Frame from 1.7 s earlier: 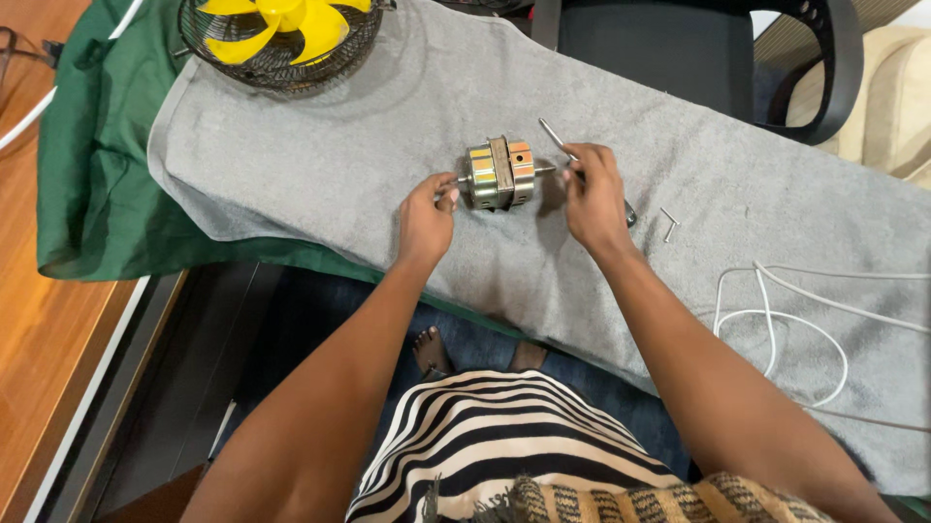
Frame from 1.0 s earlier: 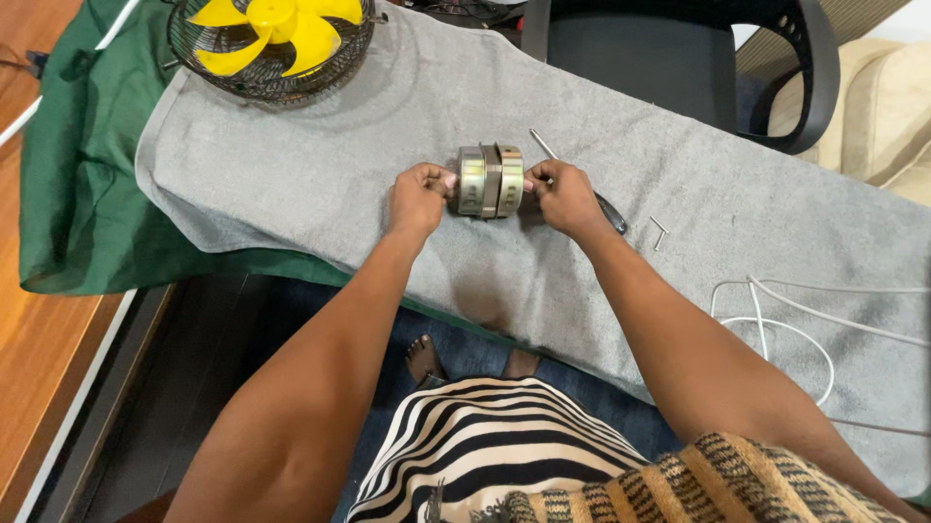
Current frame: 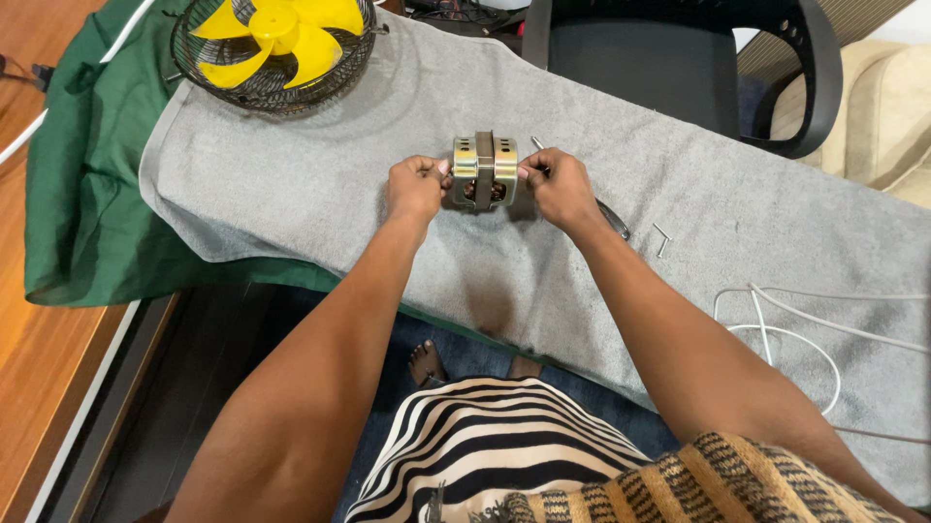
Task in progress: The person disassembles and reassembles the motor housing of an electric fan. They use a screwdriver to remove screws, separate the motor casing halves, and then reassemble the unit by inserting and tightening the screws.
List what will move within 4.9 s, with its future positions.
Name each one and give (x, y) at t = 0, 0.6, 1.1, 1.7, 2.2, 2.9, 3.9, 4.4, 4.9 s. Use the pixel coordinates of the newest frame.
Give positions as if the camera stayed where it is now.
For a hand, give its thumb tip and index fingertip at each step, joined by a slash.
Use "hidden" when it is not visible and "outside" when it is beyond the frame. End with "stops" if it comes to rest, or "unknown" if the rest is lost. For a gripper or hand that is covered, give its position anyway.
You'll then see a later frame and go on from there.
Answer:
metal fan motor: (484, 171) (479, 189) (486, 193) stops
small silver screw: hidden hidden hidden (612, 274) (587, 231) (542, 155) (548, 135) stops
left hand: (447, 163)/(448, 171) (440, 191)/(442, 192) (461, 233)/(457, 245) (546, 257)/(541, 262) (527, 251)/(523, 256) (530, 141)/(536, 153) (538, 122)/(519, 116) stops
right hand: (521, 171)/(521, 174) (518, 192)/(518, 185) (581, 203)/(578, 197) (652, 259)/(650, 251) (599, 270)/(599, 253) (560, 153)/(559, 139) (545, 144)/(554, 118) (556, 119)/(555, 114) (557, 119)/(560, 103)

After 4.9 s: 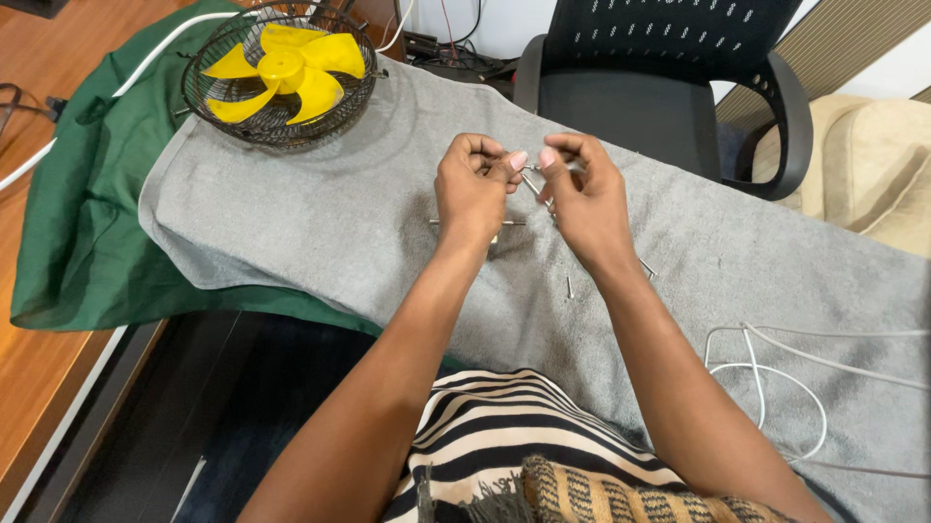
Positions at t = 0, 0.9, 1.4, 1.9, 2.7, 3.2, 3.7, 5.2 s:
small silver screw: (531, 169) (527, 177) (519, 162) (516, 162) (516, 165) (517, 168) (516, 174) (519, 191)
left hand: (521, 154)/(501, 153) (520, 159)/(503, 156) (524, 169)/(504, 147) (516, 165)/(501, 144) (515, 168)/(499, 145) (517, 173)/(501, 149) (514, 178)/(502, 152) (518, 191)/(494, 169)
right hand: (541, 158)/(544, 143) (536, 167)/(529, 182) (538, 174)/(523, 186) (535, 173)/(519, 186) (535, 173)/(516, 182) (527, 185)/(521, 190) (530, 190)/(528, 188) (529, 197)/(507, 209)

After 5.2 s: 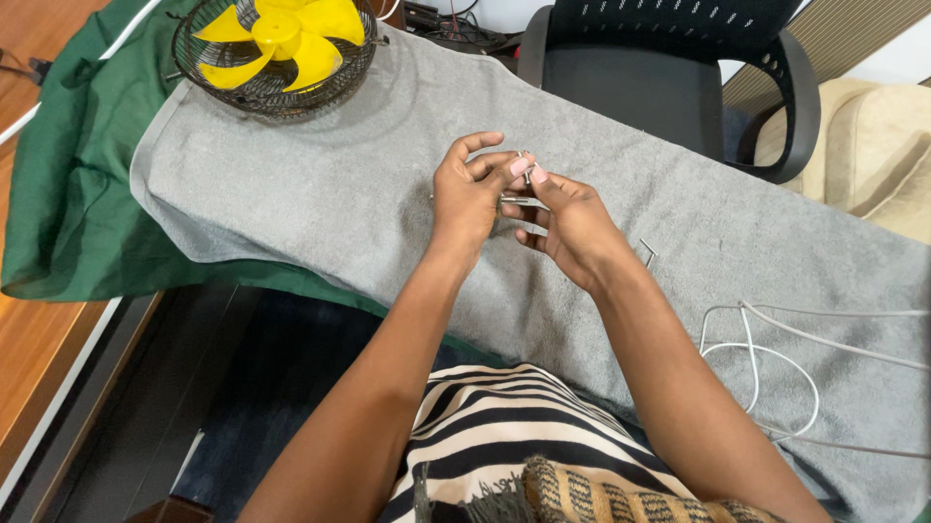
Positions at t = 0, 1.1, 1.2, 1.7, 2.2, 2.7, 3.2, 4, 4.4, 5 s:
right hand: (535, 170)/(511, 182) (523, 171)/(511, 176) (530, 167)/(506, 176) (525, 165)/(511, 180) (533, 167)/(520, 185) (529, 169)/(523, 184) (526, 174)/(523, 184) (531, 169)/(521, 191) (513, 182)/(518, 184) (523, 167)/(508, 185)

